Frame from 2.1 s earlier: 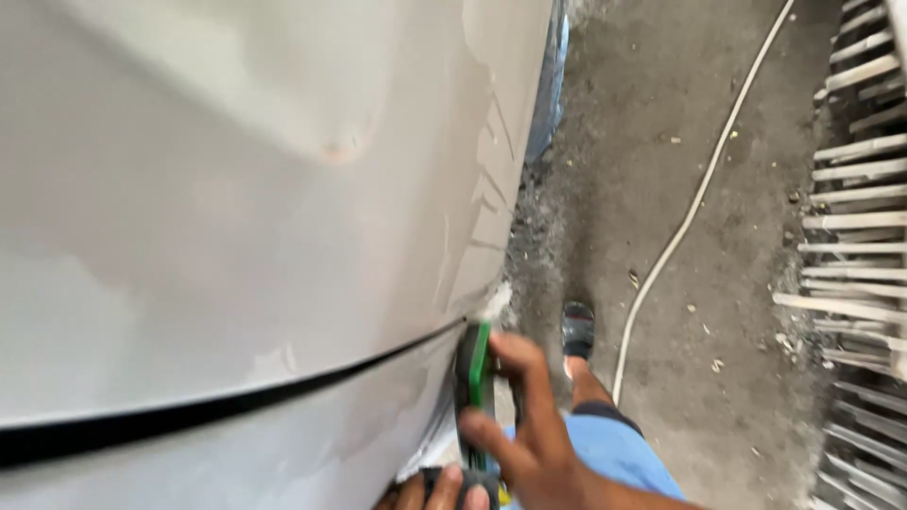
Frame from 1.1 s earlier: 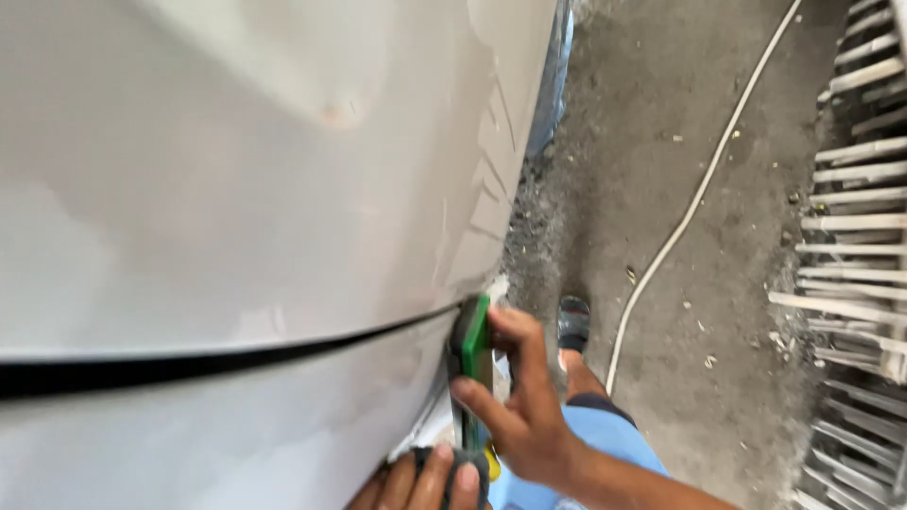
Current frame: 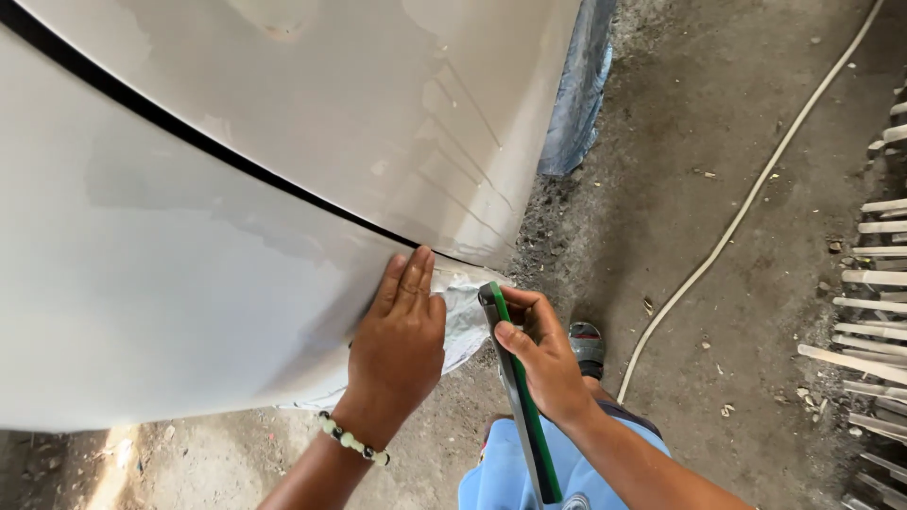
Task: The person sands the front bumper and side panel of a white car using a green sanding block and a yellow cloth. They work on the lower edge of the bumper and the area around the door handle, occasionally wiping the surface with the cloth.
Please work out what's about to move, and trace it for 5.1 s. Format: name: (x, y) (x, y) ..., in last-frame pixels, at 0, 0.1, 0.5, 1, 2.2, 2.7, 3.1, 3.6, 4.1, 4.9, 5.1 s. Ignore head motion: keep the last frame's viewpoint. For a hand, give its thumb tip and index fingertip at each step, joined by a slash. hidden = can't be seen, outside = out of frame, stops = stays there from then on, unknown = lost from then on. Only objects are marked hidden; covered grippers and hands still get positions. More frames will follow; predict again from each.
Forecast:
green sanding block with sandpaper: (520, 392) (525, 393) (519, 376) (487, 319) (486, 308) (482, 297) (517, 315) (533, 338) (518, 352) (509, 327) (494, 297)
yellow and dark grey cloth: hidden hidden hidden (469, 369) (477, 358) (469, 354) (445, 343) hidden hidden hidden hidden
left hand: (433, 316)/(422, 307) (434, 324)/(425, 310) (442, 382)/(436, 366) (461, 381)/(452, 362) (471, 373)/(459, 352) (463, 372)/(450, 352) (437, 359)/(436, 341) (449, 275)/(442, 270) (444, 308)/(427, 296) (418, 335)/(414, 328) (416, 346)/(417, 329)
right hand: (502, 327)/(497, 295) (506, 325)/(500, 294) (495, 337)/(501, 295) (473, 347)/(491, 278) (478, 342)/(495, 271) (469, 335)/(490, 266) (506, 293)/(528, 244) (524, 304)/(538, 261) (502, 312)/(508, 271) (544, 246)/(498, 246) (536, 213)/(489, 218)

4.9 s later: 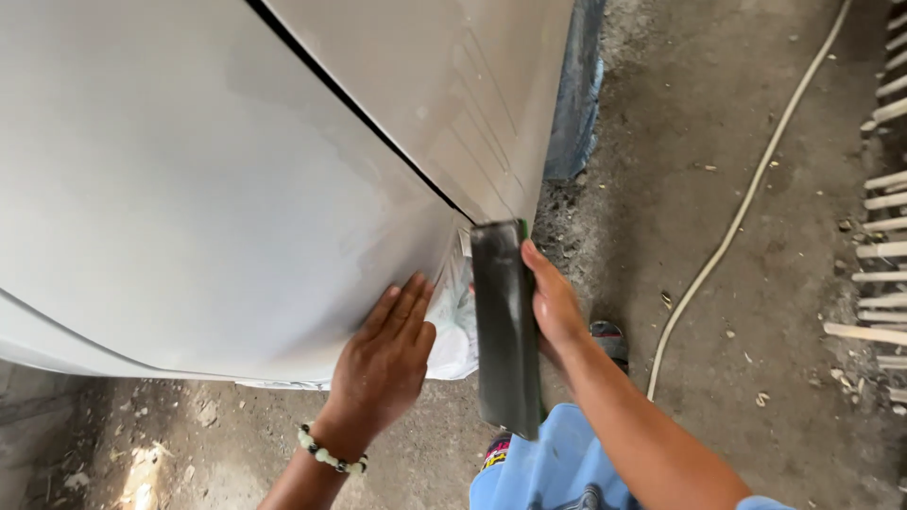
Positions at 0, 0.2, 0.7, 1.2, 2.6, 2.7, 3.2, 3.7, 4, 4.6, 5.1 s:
green sanding block with sandpaper: (506, 329) (489, 300) (482, 314) (485, 335) (467, 323) (463, 324) (466, 338) (466, 338) (474, 342) (477, 334) (462, 321)
yellow and dark grey cloth: hidden hidden hidden hidden (411, 329) (414, 331) (429, 323) (432, 325) (432, 316) (421, 315) (418, 310)
left hand: (418, 341)/(414, 336) (417, 352)/(416, 335) (414, 355)/(416, 344) (409, 354)/(411, 343) (403, 339)/(405, 333) (406, 339)/(406, 330) (423, 338)/(420, 320) (429, 337)/(423, 319) (430, 333)/(424, 317) (423, 321)/(419, 314) (415, 317)/(416, 308)
right hand: (532, 247)/(489, 252) (521, 216)/(478, 226) (514, 219)/(470, 234) (509, 235)/(469, 245) (486, 246)/(462, 239) (487, 246)/(465, 239) (500, 270)/(488, 254) (495, 261)/(475, 247) (492, 269)/(464, 262) (488, 259)/(462, 261) (475, 253)/(456, 253)

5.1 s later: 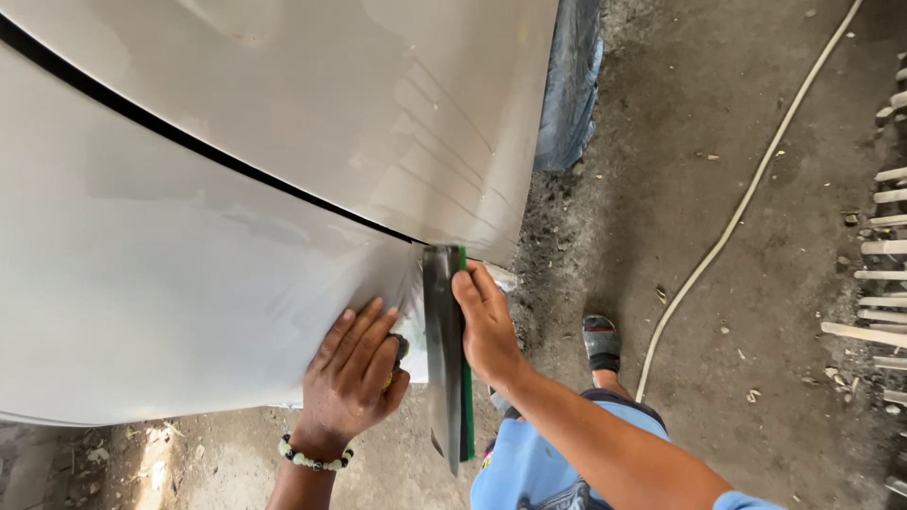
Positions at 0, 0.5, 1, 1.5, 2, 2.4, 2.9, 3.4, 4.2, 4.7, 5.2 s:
green sanding block with sandpaper: (448, 354) (450, 389) (456, 421) (440, 486) (564, 478) (589, 486) (475, 469) (459, 458) (440, 365) (452, 358) (448, 364)
yellow and dark grey cloth: (398, 350) (393, 412) (389, 470) (388, 499) outside (463, 487) (403, 473) (415, 446) (415, 413) (431, 405) (395, 359)
left hand: (396, 358)/(396, 348) (395, 353)/(389, 351) (390, 472)/(385, 447) (395, 468)/(391, 452) (452, 508)/(459, 482) (444, 460)/(448, 445) (430, 486)/(413, 434) (446, 475)/(432, 393) (431, 400)/(426, 388) (428, 412)/(429, 412) (429, 388)/(422, 370)
right hand: (456, 282)/(438, 280) (454, 312)/(437, 306) (467, 337)/(448, 343) (454, 394)/(433, 393) (575, 377)/(550, 366) (589, 415)/(595, 400) (498, 398)/(477, 388) (471, 483)/(483, 412) (431, 416)/(461, 361) (450, 411)/(473, 353) (442, 400)/(470, 343)

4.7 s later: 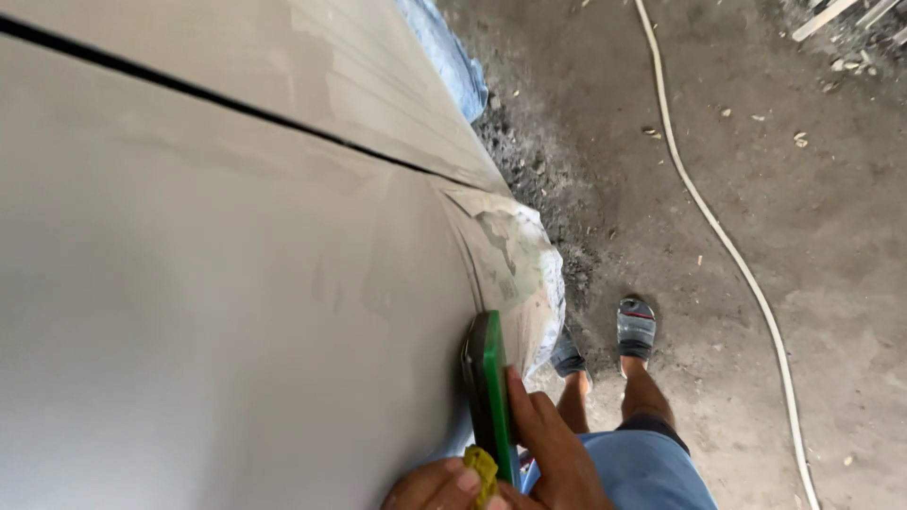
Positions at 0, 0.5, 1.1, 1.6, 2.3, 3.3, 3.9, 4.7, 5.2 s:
green sanding block with sandpaper: (489, 397) (488, 411) (490, 421) (479, 439) (465, 440) (620, 488) outside (579, 473) (479, 480)
yellow and dark grey cloth: (480, 473) (422, 448) (424, 418) (411, 414) hidden hidden outside outside (504, 490)
left hand: (478, 481)/(481, 487) (480, 482)/(465, 459) (455, 470)/(459, 419) (469, 490)/(448, 413) (431, 457)/(427, 419) (433, 502)/(432, 482) outside/(470, 509) outside/(495, 475) (483, 488)/(464, 460)
right hand: (502, 466)/(514, 385) (492, 462)/(509, 376) (486, 456)/(496, 390) outside/(506, 386) (456, 476)/(494, 357) outside/(612, 389) outside (519, 409)/(533, 411) (511, 476)/(439, 484)

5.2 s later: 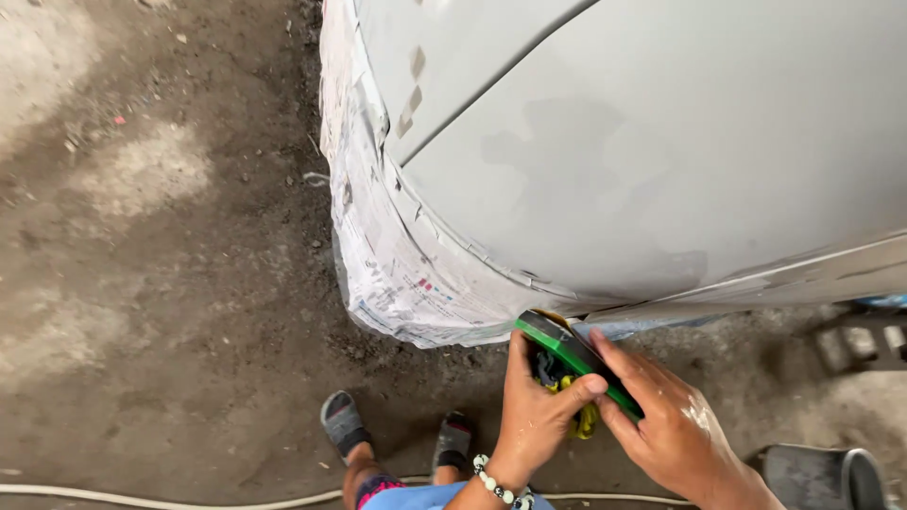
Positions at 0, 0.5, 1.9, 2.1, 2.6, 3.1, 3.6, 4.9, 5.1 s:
green sanding block with sandpaper: (584, 366) (553, 344) (547, 317) (552, 321) (542, 318) (527, 315) (527, 318) (507, 313) (544, 326)
yellow and dark grey cloth: (565, 388) (528, 362) (521, 355) (494, 367) (484, 353) (479, 363) (461, 361) (457, 384) (481, 370)
left hand: (601, 380)/(549, 328) (576, 370)/(536, 323) (565, 354)/(495, 309) (575, 360)/(506, 315) (562, 359)/(489, 312) (560, 363)/(489, 308) (548, 362)/(475, 313) (541, 365)/(462, 312) (567, 380)/(497, 323)
right hand: (602, 402)/(601, 330) (577, 385)/(574, 325) (574, 335)/(567, 289) (583, 337)/(575, 294) (570, 335)/(560, 292) (545, 329)/(539, 288) (550, 332)/(546, 287) (529, 331)/(523, 283) (563, 337)/(557, 294)

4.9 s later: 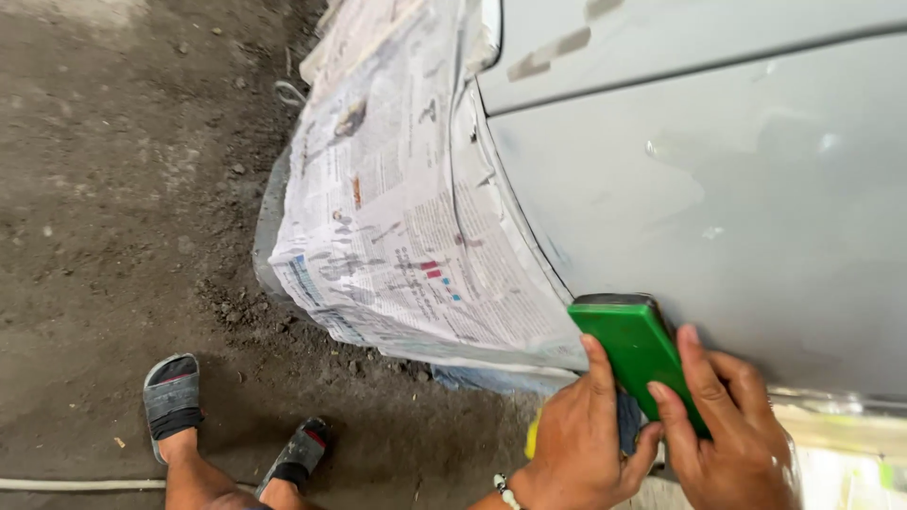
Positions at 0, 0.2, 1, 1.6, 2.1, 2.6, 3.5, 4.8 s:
green sanding block with sandpaper: (638, 361) (674, 390) (672, 380) (667, 371) (665, 373) (656, 365) (644, 353) (725, 408)
yellow and dark grey cloth: (537, 432) (556, 417) (560, 396) (548, 406) (547, 416) (538, 384) (536, 390) (578, 388)
left hand: (658, 437)/(580, 343) (671, 460)/(612, 368) (668, 438)/(607, 350) (650, 433)/(598, 344) (656, 445)/(613, 351) (640, 422)/(593, 332) (639, 417)/(582, 321) (636, 414)/(624, 347)
right hand: (658, 392)/(686, 334) (694, 410)/(720, 360) (694, 401)/(720, 349) (679, 393)/(703, 339) (679, 396)/(711, 347) (670, 389)/(700, 336) (660, 380)/(684, 326) (748, 411)/(807, 354)

